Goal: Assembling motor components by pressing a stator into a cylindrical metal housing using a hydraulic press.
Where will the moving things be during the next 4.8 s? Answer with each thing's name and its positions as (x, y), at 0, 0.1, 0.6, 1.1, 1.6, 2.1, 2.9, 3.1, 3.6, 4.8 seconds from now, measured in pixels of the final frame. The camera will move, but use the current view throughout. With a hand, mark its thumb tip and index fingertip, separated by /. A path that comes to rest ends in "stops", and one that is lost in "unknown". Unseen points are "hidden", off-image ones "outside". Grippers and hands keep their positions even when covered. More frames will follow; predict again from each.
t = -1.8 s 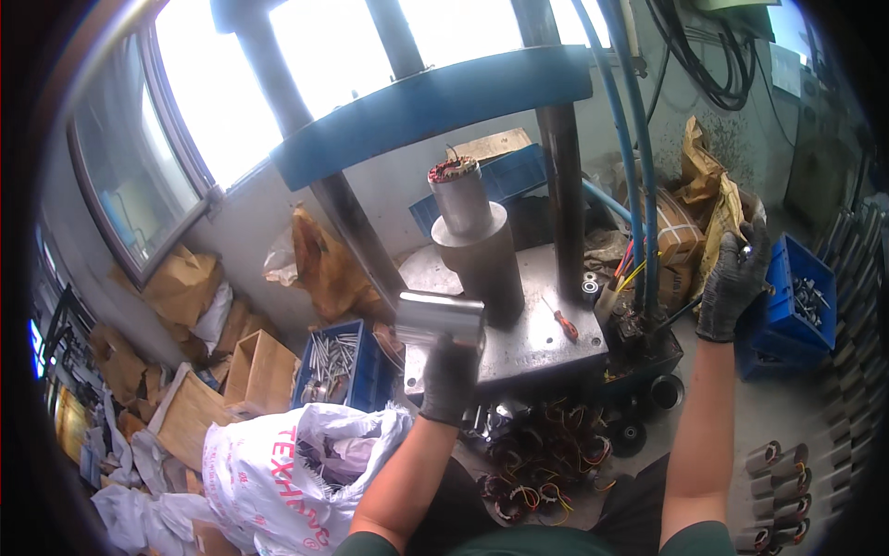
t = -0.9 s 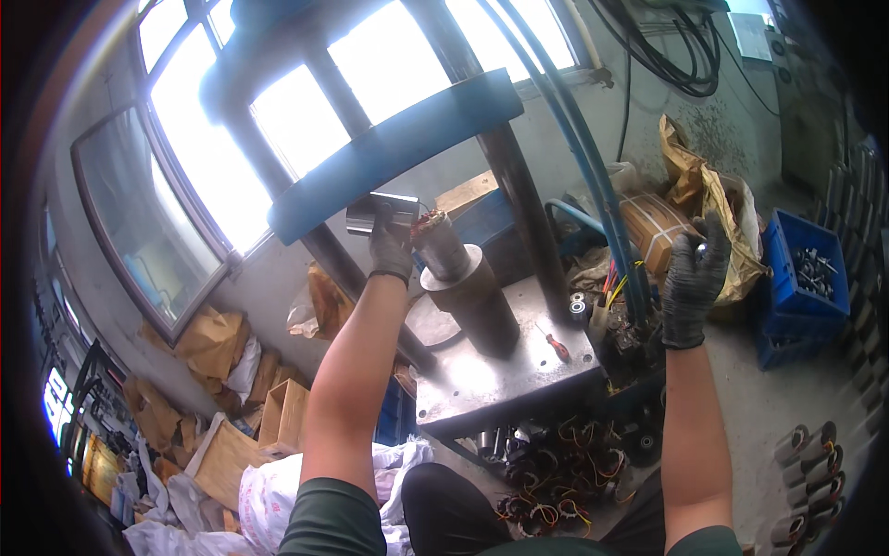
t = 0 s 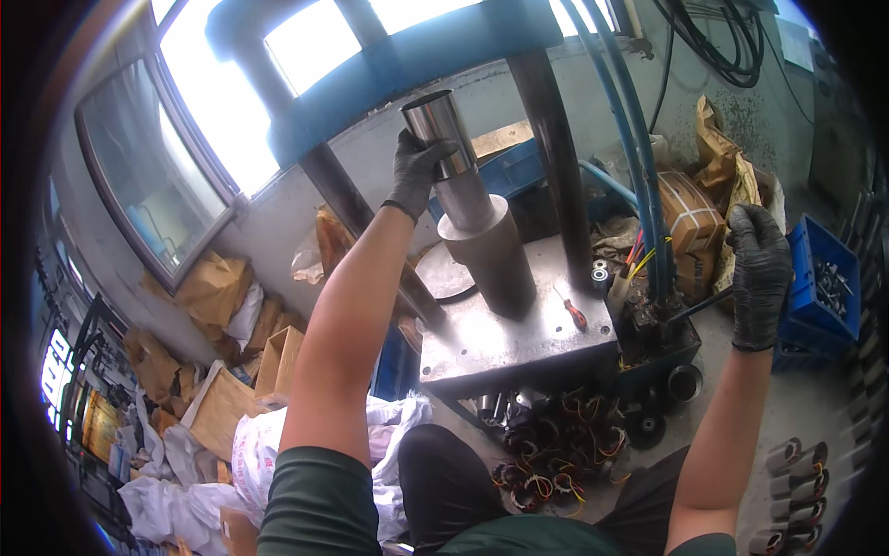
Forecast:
shiny steel cylindrical housing: (439, 135) (437, 137) (433, 140) (445, 141) (443, 142) (443, 144) (446, 145) (446, 148) (443, 152) (457, 157)
press control lever with ball knob: (702, 304) (701, 305) (700, 308) (702, 329) (696, 380) (695, 380) (692, 379) (685, 369) (688, 324) (694, 379)
left hand: (454, 143)/(431, 129) (454, 141)/(428, 127) (454, 146)/(424, 134) (463, 170)/(455, 166) (480, 179)/(445, 166) (471, 172)/(447, 159) (479, 180)/(444, 166) (478, 179)/(452, 168) (436, 172)/(446, 168) (475, 181)/(453, 169)
right hand: (737, 214)/(736, 209) (734, 212)/(735, 201) (730, 234)/(725, 226) (730, 293)/(725, 273) (706, 452)/(716, 448) (709, 449)/(717, 445) (714, 441)/(716, 439) (730, 412)/(722, 405) (716, 267)/(715, 246) (713, 443)/(723, 444)

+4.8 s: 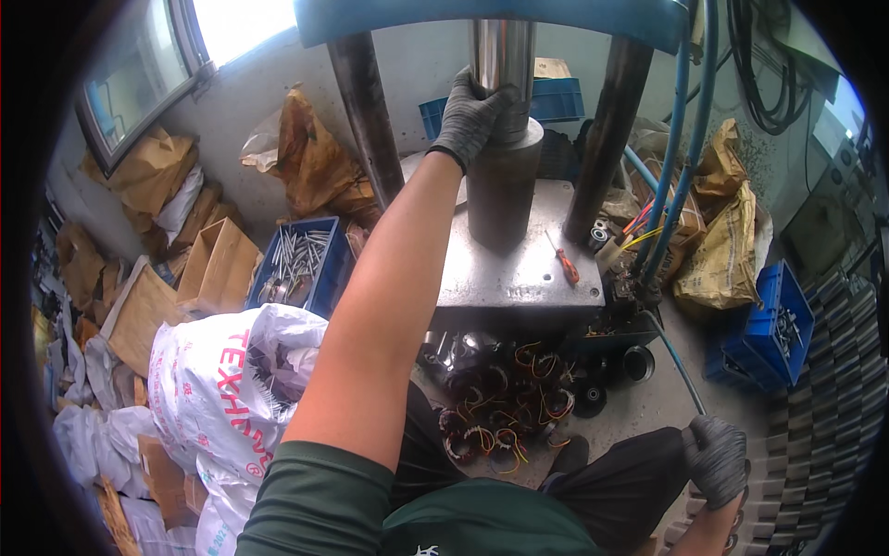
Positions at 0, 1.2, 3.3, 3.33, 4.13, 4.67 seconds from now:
shiny steel cylindrical housing: (503, 63) (501, 84) (504, 94) (503, 94) (509, 89) (463, 227)
press control lever with ball knob: (681, 368) (683, 362) (685, 363) (683, 364) (708, 281) (704, 312)
left hand: (516, 94)/(488, 74) (523, 97)/(490, 79) (524, 110)/(491, 95) (523, 109)/(491, 94) (520, 107)/(489, 80) (479, 243)/(459, 206)
right hand: (688, 434)/(696, 437) (702, 427)/(697, 409) (705, 424)/(698, 410) (705, 425)/(697, 412) (737, 181)/(744, 191) (748, 272)/(757, 257)

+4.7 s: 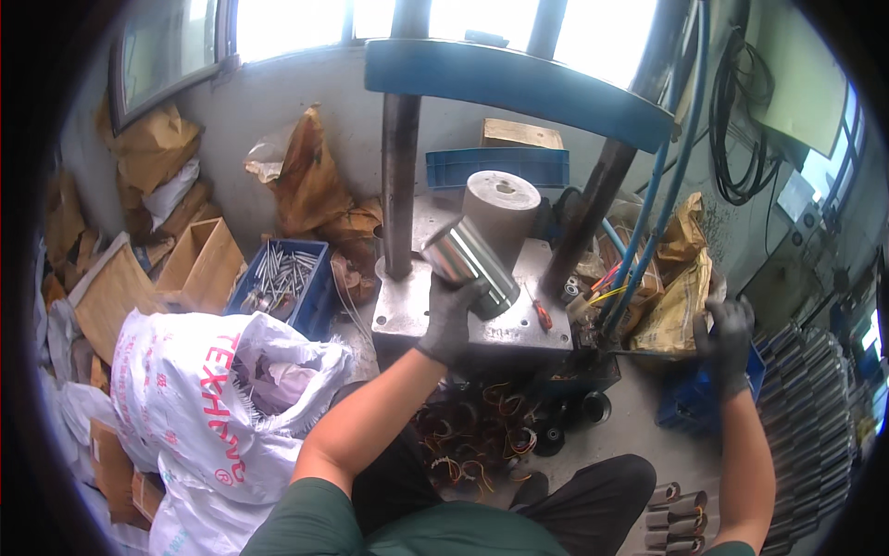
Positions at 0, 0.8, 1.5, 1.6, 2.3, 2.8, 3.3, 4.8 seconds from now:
shiny steel cylindrical housing: (472, 267) (451, 280) (438, 267) (439, 269) (466, 279) (524, 323) (590, 410) (641, 555)
wound stator with colored wires: hidden hidden hidden hidden hidden (538, 326) (586, 413) (649, 555)
short gray metal spacer sleeve: hidden (471, 302) (510, 173) stops
press control lever with ball knob: (663, 353) (661, 385) stops
left hand: (486, 282)/(469, 249) (463, 285)/(455, 281) (447, 271)/(449, 273) (450, 273)/(452, 275) (469, 281)/(468, 283) (530, 345)/(516, 302) (504, 352)/(510, 324) (444, 292)/(441, 286)
right hand: (700, 319)/(709, 307) (463, 324)/(483, 272) (518, 178)/(542, 161) (503, 186)/(540, 167) (546, 194)/(552, 180) (556, 314)/(545, 315) (599, 426)/(591, 414) (637, 550)/(633, 549)

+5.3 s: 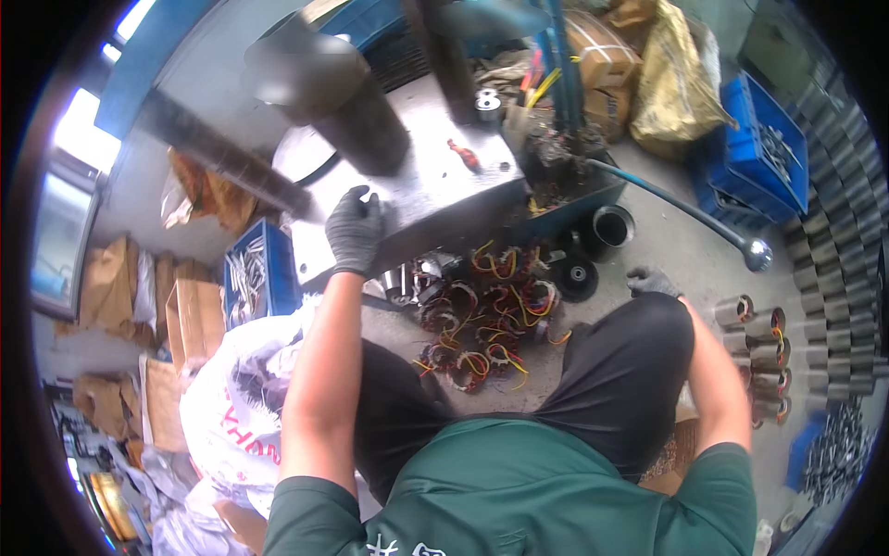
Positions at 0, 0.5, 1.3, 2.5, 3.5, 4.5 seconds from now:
wound stator with colored wires: hidden hidden (525, 292) (453, 202) (483, 155) (452, 189)
left hand: (403, 184)/(395, 176) (399, 187)/(390, 179) (412, 178)/(407, 170) (427, 201)/(465, 203) (403, 194)/(411, 172) (435, 204)/(427, 175)
right hand: (653, 293)/(650, 285) (541, 292)/(530, 277) (502, 300)/(506, 280) (474, 195)/(466, 204) (507, 180)/(498, 142) (464, 221)/(457, 184)

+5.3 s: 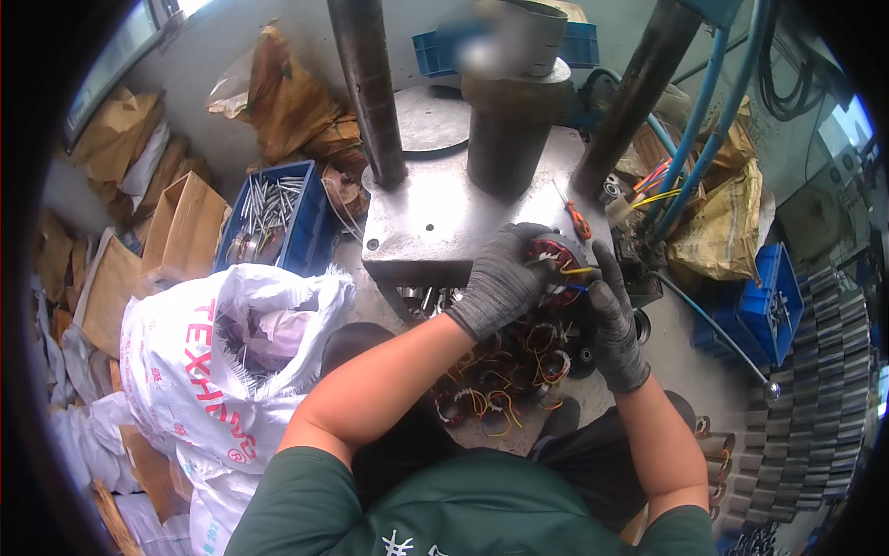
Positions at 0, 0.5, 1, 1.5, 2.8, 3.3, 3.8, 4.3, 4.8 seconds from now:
wound stator with colored wires: (556, 270) (562, 272) (586, 280) (626, 242) (531, 3) stops
left hand: (549, 265)/(545, 239) (546, 278)/(547, 246) (574, 326)/(584, 243) (593, 270)/(620, 195) (539, 15)/outside (495, 9)/outside (356, 337)/(349, 322) (334, 384)/(326, 379) (302, 356)/(291, 338)
right hand: (597, 284)/(587, 244) (569, 280)/(567, 252) (573, 266)/(563, 252) (614, 238)/(621, 201) (539, 320)/(538, 304) (565, 312)/(573, 292) (605, 296)/(619, 295) (585, 315)/(577, 305) (586, 318)/(573, 300)

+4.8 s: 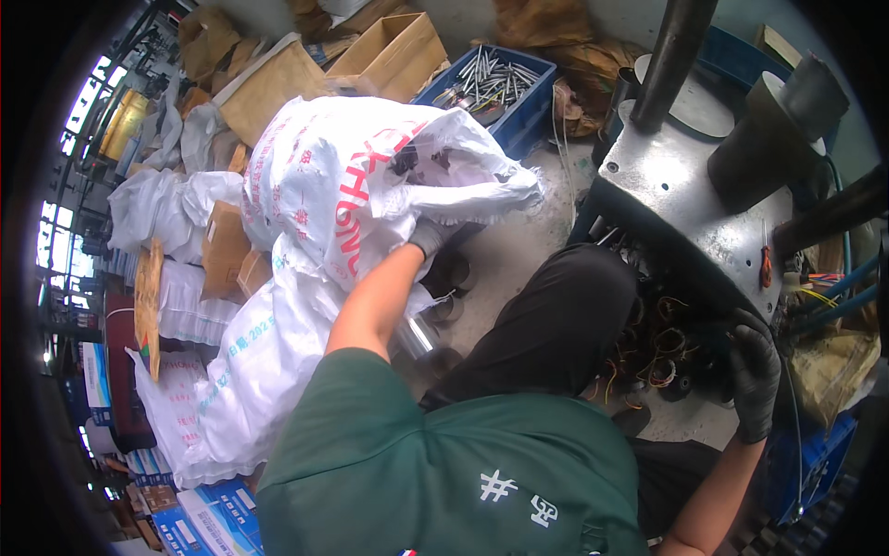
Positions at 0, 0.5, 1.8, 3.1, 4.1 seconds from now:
press control lever with ball knob: (797, 438) (797, 438) (797, 438) (826, 381) (829, 380)
shiny steel cylindrical housing: hidden hidden (747, 271) (699, 204) outside
left hand: (461, 225)/(458, 204) (461, 267)/(453, 251) (749, 274)/(748, 264) (671, 169)/(708, 207) unknown
right hand: (736, 348)/(739, 326) (753, 346)/(768, 325) (726, 318)/(761, 295) unknown

